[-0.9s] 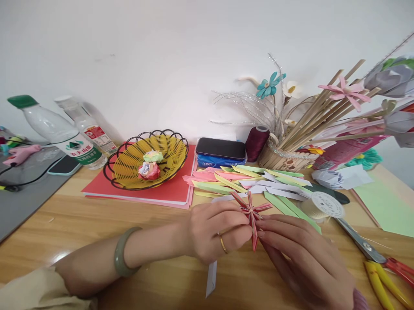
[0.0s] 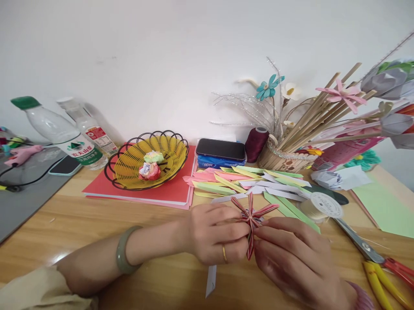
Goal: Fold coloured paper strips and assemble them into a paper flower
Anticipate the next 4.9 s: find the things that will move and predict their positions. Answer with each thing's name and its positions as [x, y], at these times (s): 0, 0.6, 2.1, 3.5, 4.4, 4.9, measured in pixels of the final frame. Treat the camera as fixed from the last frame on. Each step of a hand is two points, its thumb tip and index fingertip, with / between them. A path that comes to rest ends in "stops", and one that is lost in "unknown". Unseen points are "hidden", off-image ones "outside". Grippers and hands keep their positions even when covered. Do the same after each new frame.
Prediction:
red and white folded paper flower: [251, 220] [252, 232] [250, 237] [249, 245] [248, 250] [246, 241]
left hand: [247, 244]/[246, 244] [246, 243]/[244, 241] [244, 234]/[246, 240] [251, 238]/[244, 223] [251, 241]/[244, 227] [248, 231]/[241, 221]
right hand: [262, 244]/[256, 246] [261, 241]/[256, 244] [253, 240]/[254, 243] [251, 226]/[255, 227] [248, 235]/[253, 234] [247, 228]/[251, 228]

